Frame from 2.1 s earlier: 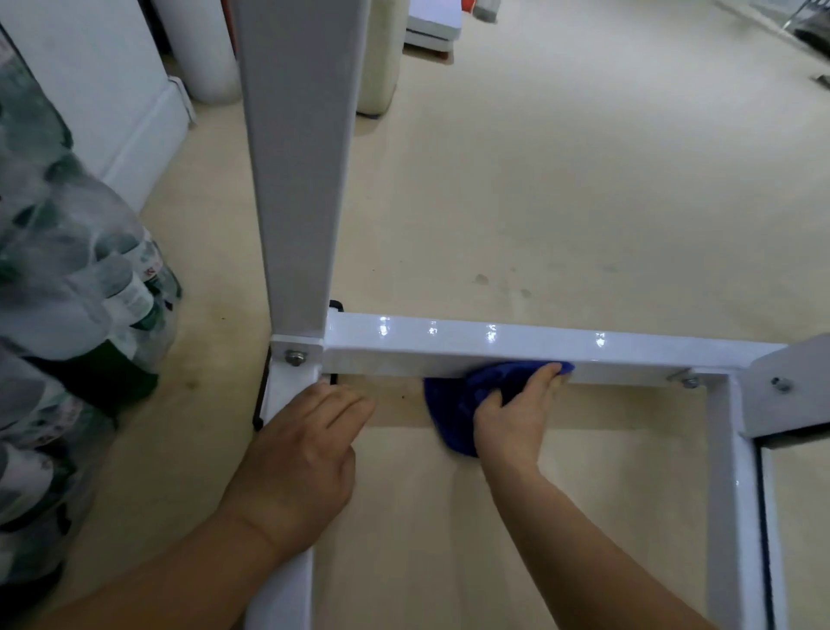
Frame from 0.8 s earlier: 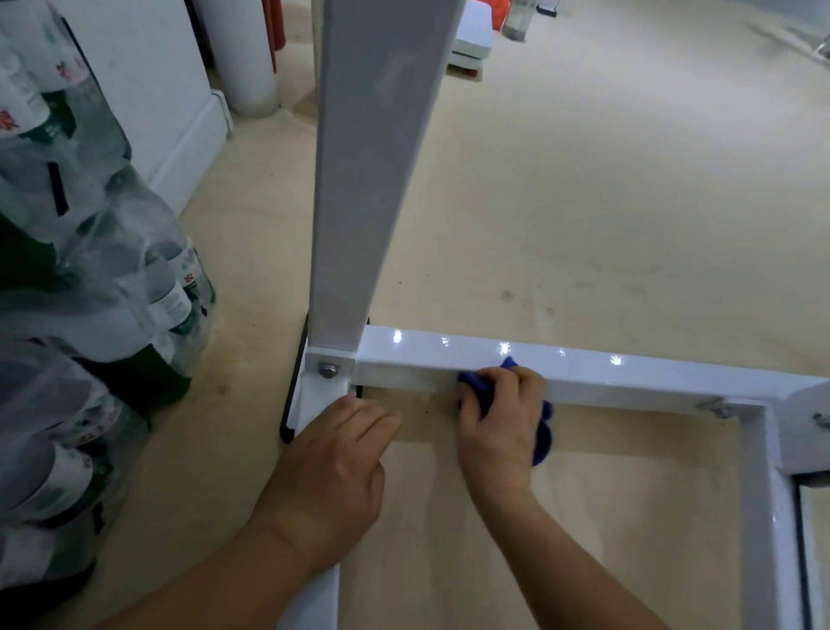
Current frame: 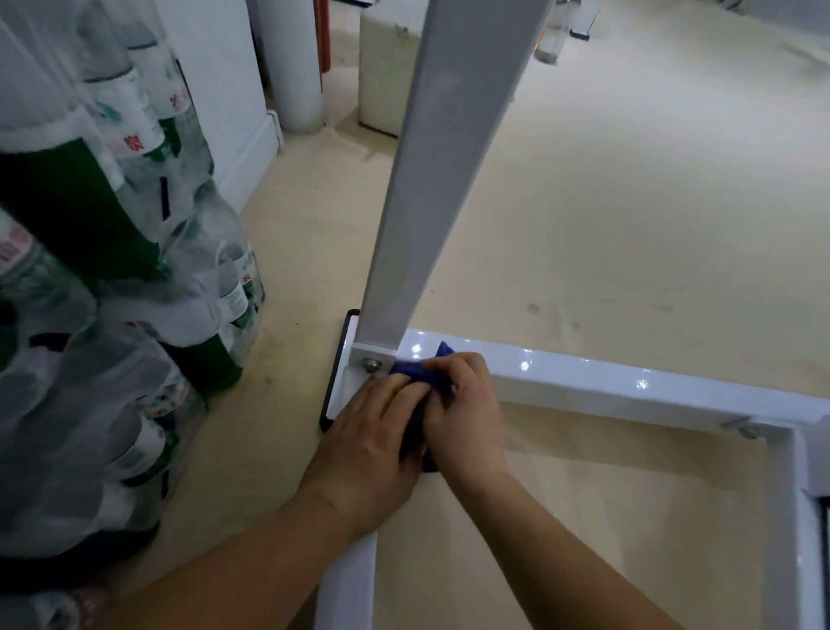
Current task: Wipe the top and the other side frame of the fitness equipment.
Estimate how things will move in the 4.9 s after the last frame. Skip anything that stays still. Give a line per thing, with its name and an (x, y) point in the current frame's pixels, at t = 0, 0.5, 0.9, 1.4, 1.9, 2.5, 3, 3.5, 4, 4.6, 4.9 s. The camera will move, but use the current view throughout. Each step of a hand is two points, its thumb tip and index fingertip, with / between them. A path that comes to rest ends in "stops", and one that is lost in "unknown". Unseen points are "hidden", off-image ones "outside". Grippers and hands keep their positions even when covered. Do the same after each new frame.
blue cloth: (420, 384) (359, 418) (368, 283) (379, 292) (390, 295) (417, 225) (498, 4) outside outside hidden hidden
left hand: (421, 440)/(425, 387) (304, 359)/(317, 340) (387, 335)/(370, 224) (389, 296)/(362, 224) (405, 288)/(381, 241) (441, 216)/(399, 128) outside unknown
right hand: (432, 395)/(416, 371) (472, 383)/(462, 362) (422, 298)/(439, 287) (438, 321)/(436, 324) (450, 311)/(455, 305) (476, 281)/(495, 247) (523, 249)/(532, 211) outside outside unknown

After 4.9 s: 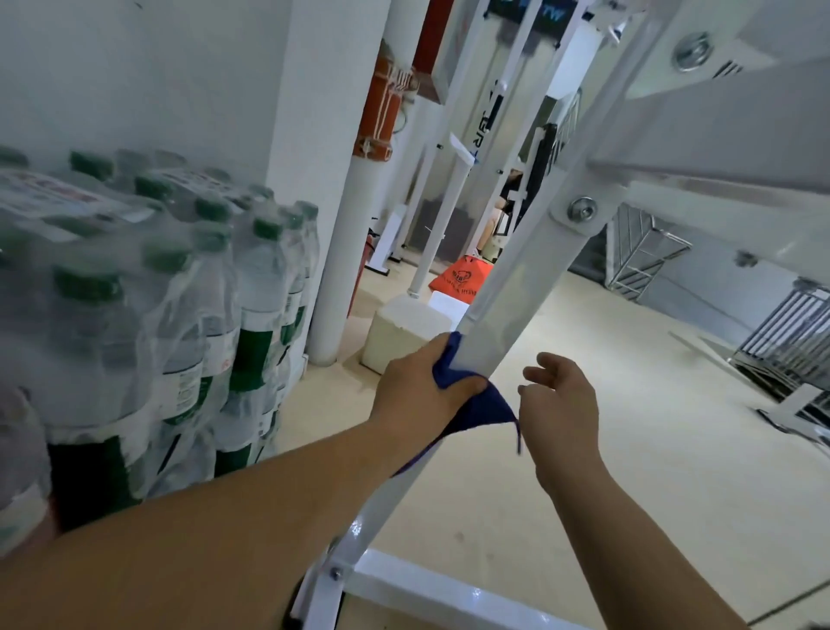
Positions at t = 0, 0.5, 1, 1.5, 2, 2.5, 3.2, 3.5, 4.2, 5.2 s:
blue cloth: (464, 392) (442, 420) (488, 352) (465, 393) (477, 339) (662, 191) outside (819, 32) (708, 70) hidden
left hand: (486, 375)/(466, 343) (462, 401)/(448, 385) (519, 315)/(496, 307) (484, 375)/(468, 357) (484, 302)/(483, 321) (685, 114)/(671, 99) outside outside/(771, 44) (750, 32)/(689, 95) unknown
right hand: (531, 395)/(537, 354) (524, 390)/(527, 348) (560, 330)/(562, 289) (541, 332)/(542, 307) (565, 301)/(560, 279) (586, 428)/(566, 417) unknown

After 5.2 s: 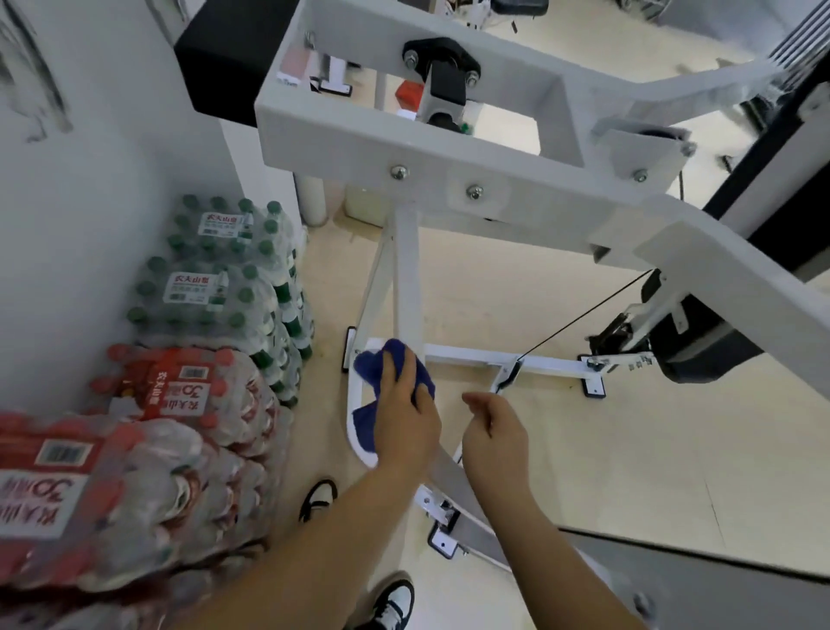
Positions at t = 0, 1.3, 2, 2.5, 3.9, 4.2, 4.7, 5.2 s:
blue cloth: (385, 383) (331, 93) (349, 95) (306, 163) (373, 188) (347, 181) (325, 166) (371, 183)
left hand: (418, 382)/(406, 347) (315, 75)/(309, 26) (365, 151)/(369, 96) (298, 169)/(284, 127) (364, 183)/(345, 159) (350, 182)/(330, 154) (315, 146)/(301, 143) (352, 163)/(338, 146)
right hand: (482, 420)/(463, 396) (391, 125)/(388, 138) (391, 116)/(400, 130) (444, 176)/(444, 152) (433, 147)/(430, 141) (434, 157)/(432, 144) stops

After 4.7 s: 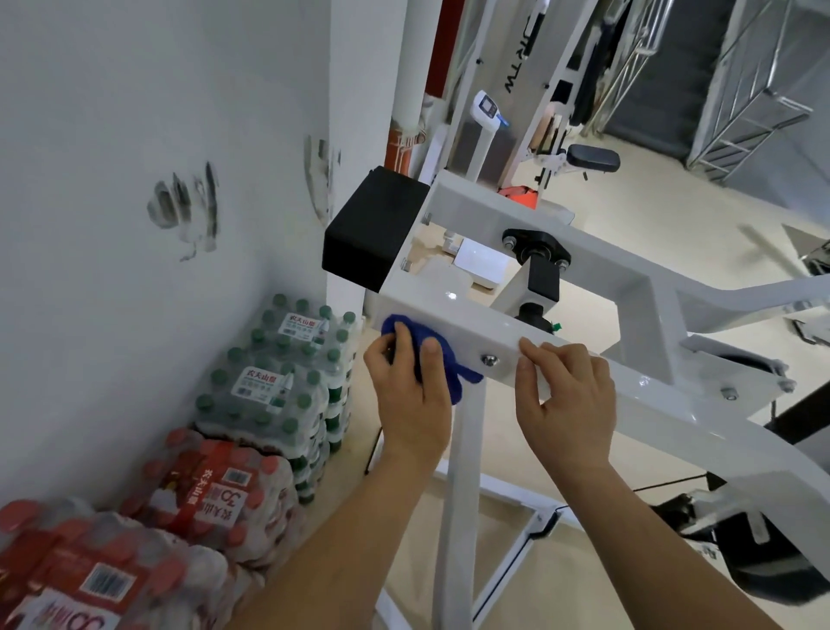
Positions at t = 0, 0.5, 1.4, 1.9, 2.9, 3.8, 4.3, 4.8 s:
blue cloth: (428, 353) (466, 375) (543, 405) (560, 406) (732, 473) (805, 504) (781, 506) (778, 507)
left hand: (426, 341)/(409, 325) (452, 352)/(443, 338) (513, 389)/(532, 385) (453, 375)/(467, 364) (589, 405)/(581, 433) (648, 440)/(648, 465) (682, 451)/(679, 472) (777, 458)/(784, 465)
right hand: (529, 363)/(527, 346) (527, 363)/(526, 345) (546, 400)/(561, 399) (555, 404)/(574, 405) (721, 460)/(737, 469) (820, 503)/(826, 518) (777, 481)/(776, 495) (769, 484)/(778, 498)

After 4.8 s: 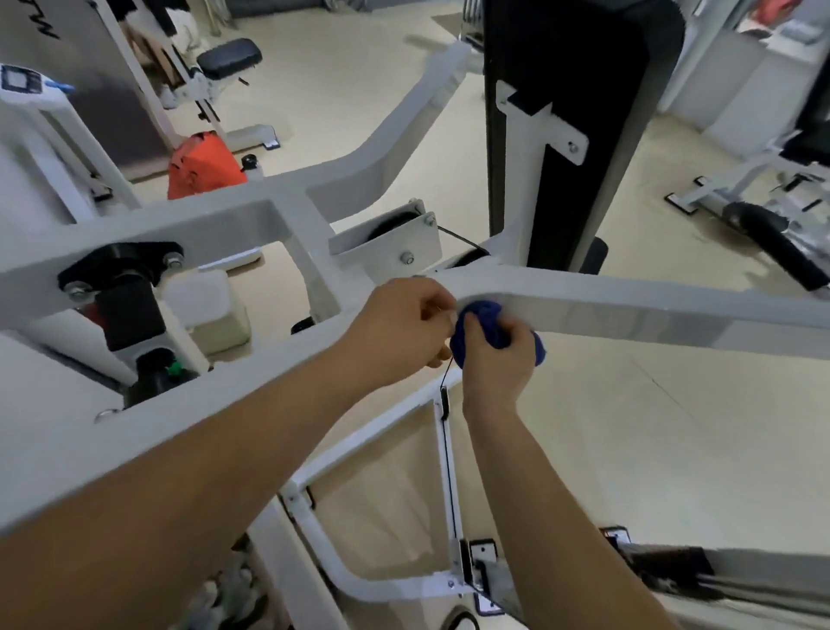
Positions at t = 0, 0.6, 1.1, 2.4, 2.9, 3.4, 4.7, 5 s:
blue cloth: (488, 330) (534, 326) (610, 328) (782, 326) (768, 335) (532, 325) outside outside
left hand: (445, 310)/(455, 309) (524, 271)/(545, 267) (592, 283)/(615, 278) (651, 294)/(664, 288) (651, 291)/(664, 284) (495, 268)/(510, 271) outside outside
right hand: (473, 316)/(483, 324) (520, 316)/(531, 321) (605, 318)/(623, 324) (780, 313)/(804, 309) (775, 327)/(782, 322) (508, 306)/(513, 312) outside outside

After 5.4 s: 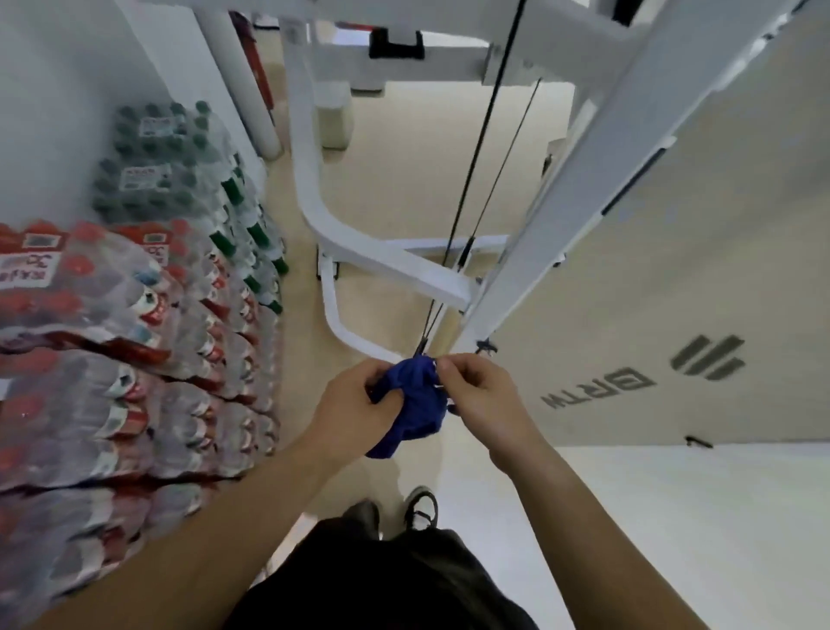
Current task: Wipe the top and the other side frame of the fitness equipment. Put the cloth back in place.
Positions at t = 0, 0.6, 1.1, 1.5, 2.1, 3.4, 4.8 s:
blue cloth: (411, 403) outside outside outside outside outside outside
left hand: (393, 394)/(405, 381) outside outside outside outside (829, 7)/outside outside
right hand: (442, 360)/(431, 369) outside outside outside outside outside outside

